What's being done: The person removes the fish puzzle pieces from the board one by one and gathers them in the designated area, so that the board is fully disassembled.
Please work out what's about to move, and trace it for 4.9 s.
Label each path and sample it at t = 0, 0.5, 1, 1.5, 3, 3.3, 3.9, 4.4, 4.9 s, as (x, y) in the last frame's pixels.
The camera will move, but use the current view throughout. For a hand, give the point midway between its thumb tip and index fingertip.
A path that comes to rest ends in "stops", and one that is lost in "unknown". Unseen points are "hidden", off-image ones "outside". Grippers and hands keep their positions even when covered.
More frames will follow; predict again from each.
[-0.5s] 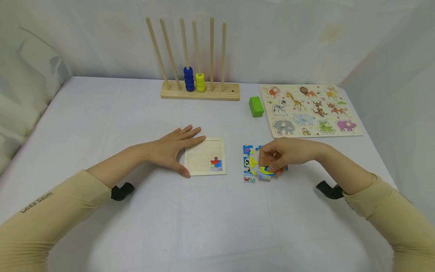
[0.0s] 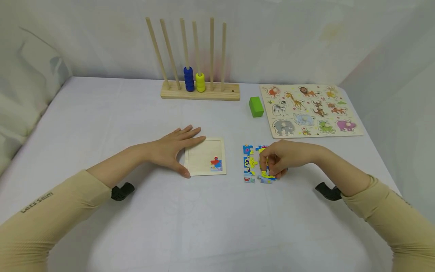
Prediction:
red and blue corner puzzle piece: (216, 165) (216, 165) (216, 165) (216, 165) (217, 165) (217, 165) (217, 165) (221, 163) (243, 158)
right hand: (264, 174) (264, 174) (256, 164) (226, 159) (213, 166) (213, 166) (211, 162) (217, 158) (237, 155)

